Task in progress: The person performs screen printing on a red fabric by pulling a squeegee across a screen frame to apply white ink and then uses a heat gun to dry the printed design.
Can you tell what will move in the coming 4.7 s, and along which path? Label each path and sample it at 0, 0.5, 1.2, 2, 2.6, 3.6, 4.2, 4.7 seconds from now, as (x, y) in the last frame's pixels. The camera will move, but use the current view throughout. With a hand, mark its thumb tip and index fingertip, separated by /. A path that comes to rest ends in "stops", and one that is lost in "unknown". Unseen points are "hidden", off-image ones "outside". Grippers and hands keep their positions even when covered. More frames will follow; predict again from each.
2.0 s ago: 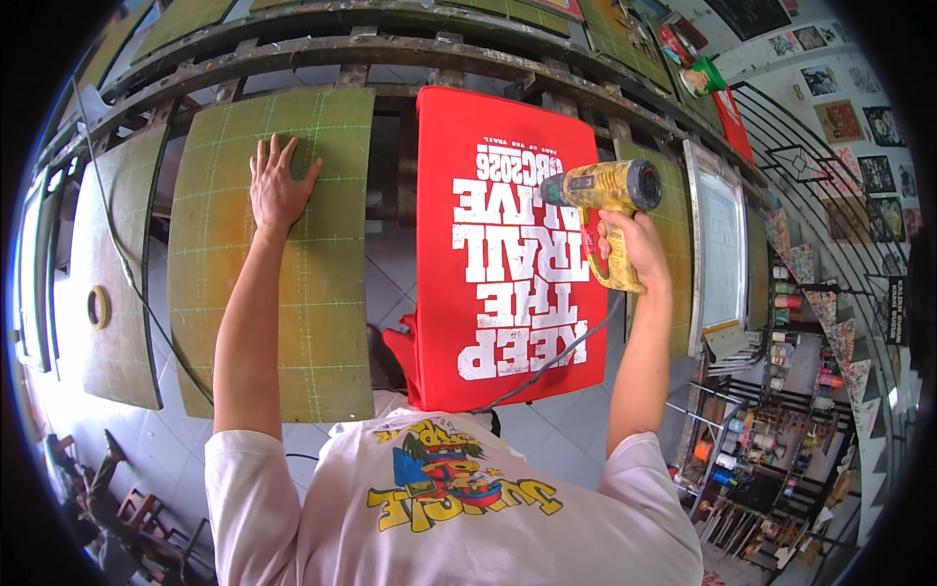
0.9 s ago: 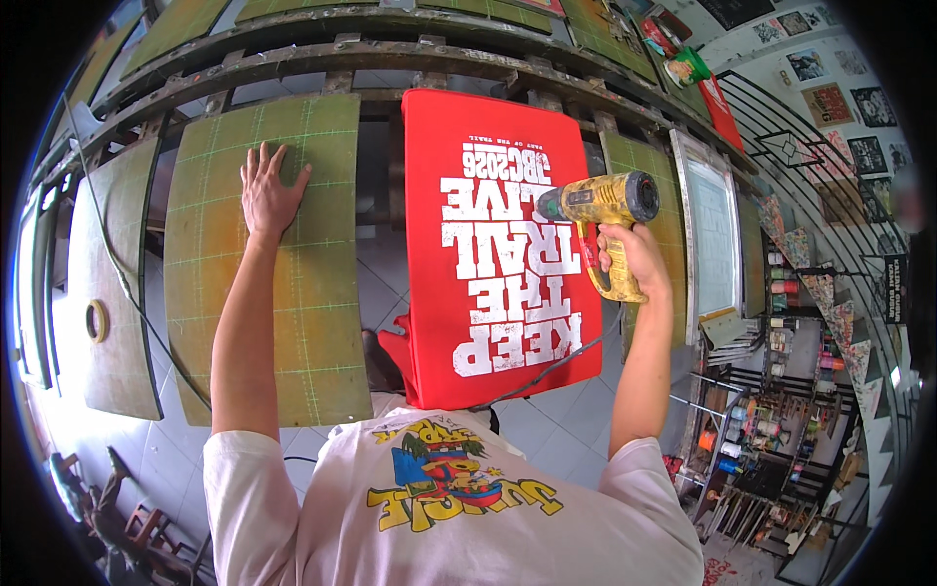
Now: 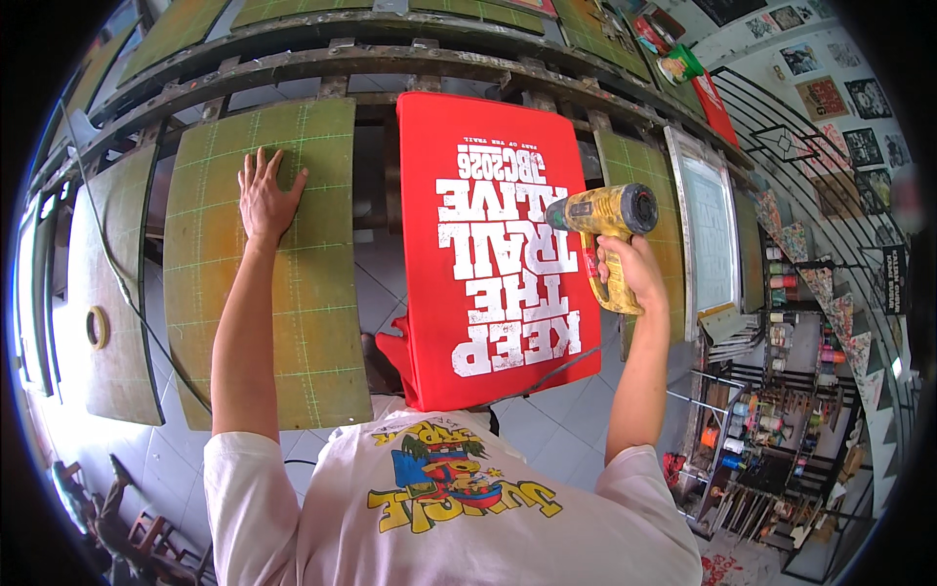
yellow heat gun: (605, 215) (615, 215) (617, 215) (625, 218) (625, 212) (609, 193) (595, 179) (618, 185)
right hand: (601, 237)/(599, 242) (612, 236)/(609, 239) (618, 235)/(614, 241) (622, 237)/(619, 243) (623, 232)/(621, 237) (609, 213)/(605, 219) (594, 201)/(592, 205) (618, 203)/(613, 208)

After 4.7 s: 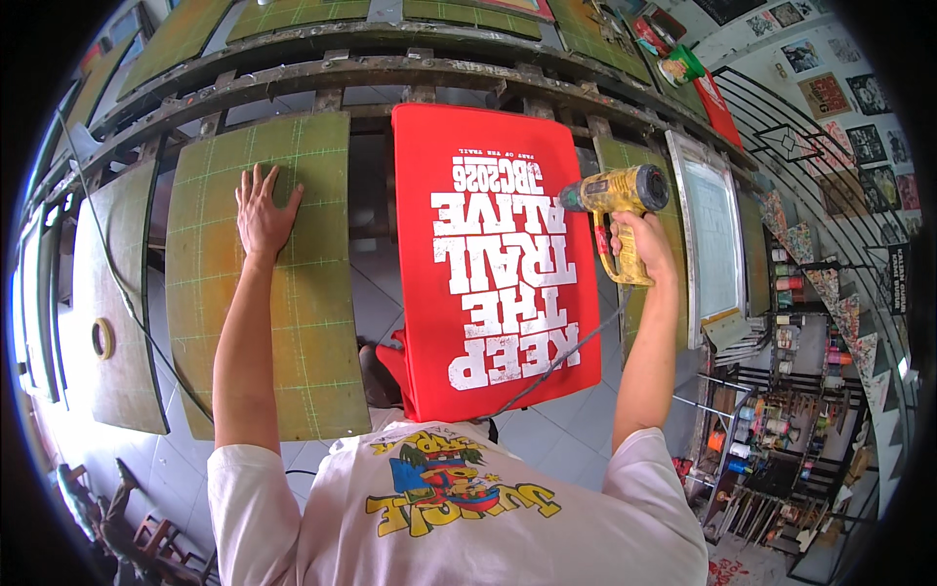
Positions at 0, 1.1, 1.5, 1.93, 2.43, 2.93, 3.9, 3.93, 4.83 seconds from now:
yellow heat gun: (616, 195) (599, 174) (590, 174) (587, 168) (579, 168) (582, 165) (578, 144) (578, 146) (594, 160)
right hand: (616, 213)/(611, 218) (597, 196)/(595, 201) (590, 195)/(589, 201) (585, 187)/(581, 191) (582, 188)/(581, 194) (582, 187)/(580, 192) (575, 162)/(575, 170) (577, 163)/(576, 171) (595, 176)/(593, 182)

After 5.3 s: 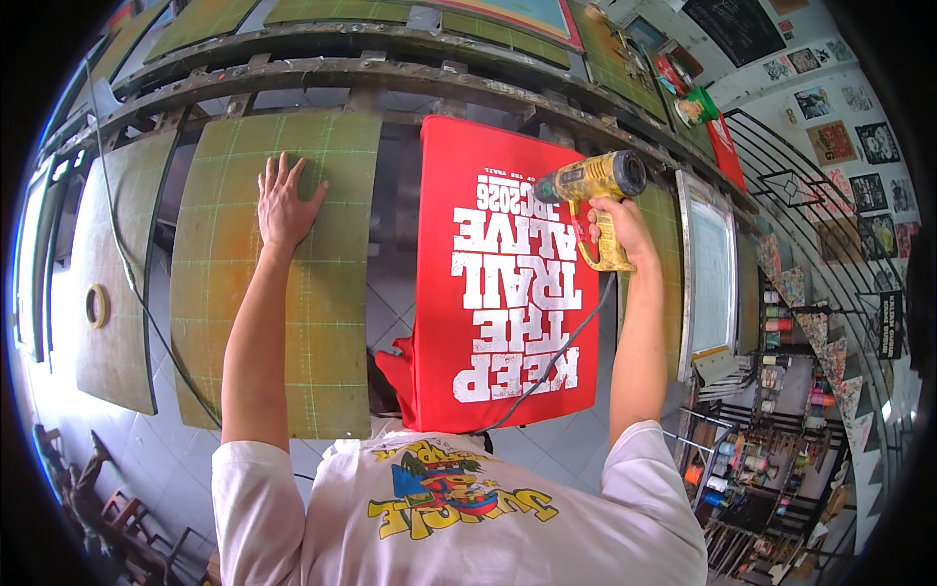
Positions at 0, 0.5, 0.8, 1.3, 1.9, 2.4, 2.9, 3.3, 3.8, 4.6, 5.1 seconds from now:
yellow heat gun: (594, 182) (586, 178) (583, 172) (590, 186) (583, 195) (572, 184) (566, 174) (570, 189) (559, 186) (559, 182) (551, 179)
right hand: (593, 200)/(590, 206) (583, 198)/(582, 204) (580, 191)/(580, 197) (589, 206)/(589, 215) (582, 216)/(582, 222) (573, 206)/(573, 213) (568, 196)/(567, 203) (569, 211)/(567, 216) (560, 210)/(560, 215) (557, 209)/(557, 212) (552, 203)/(551, 207)

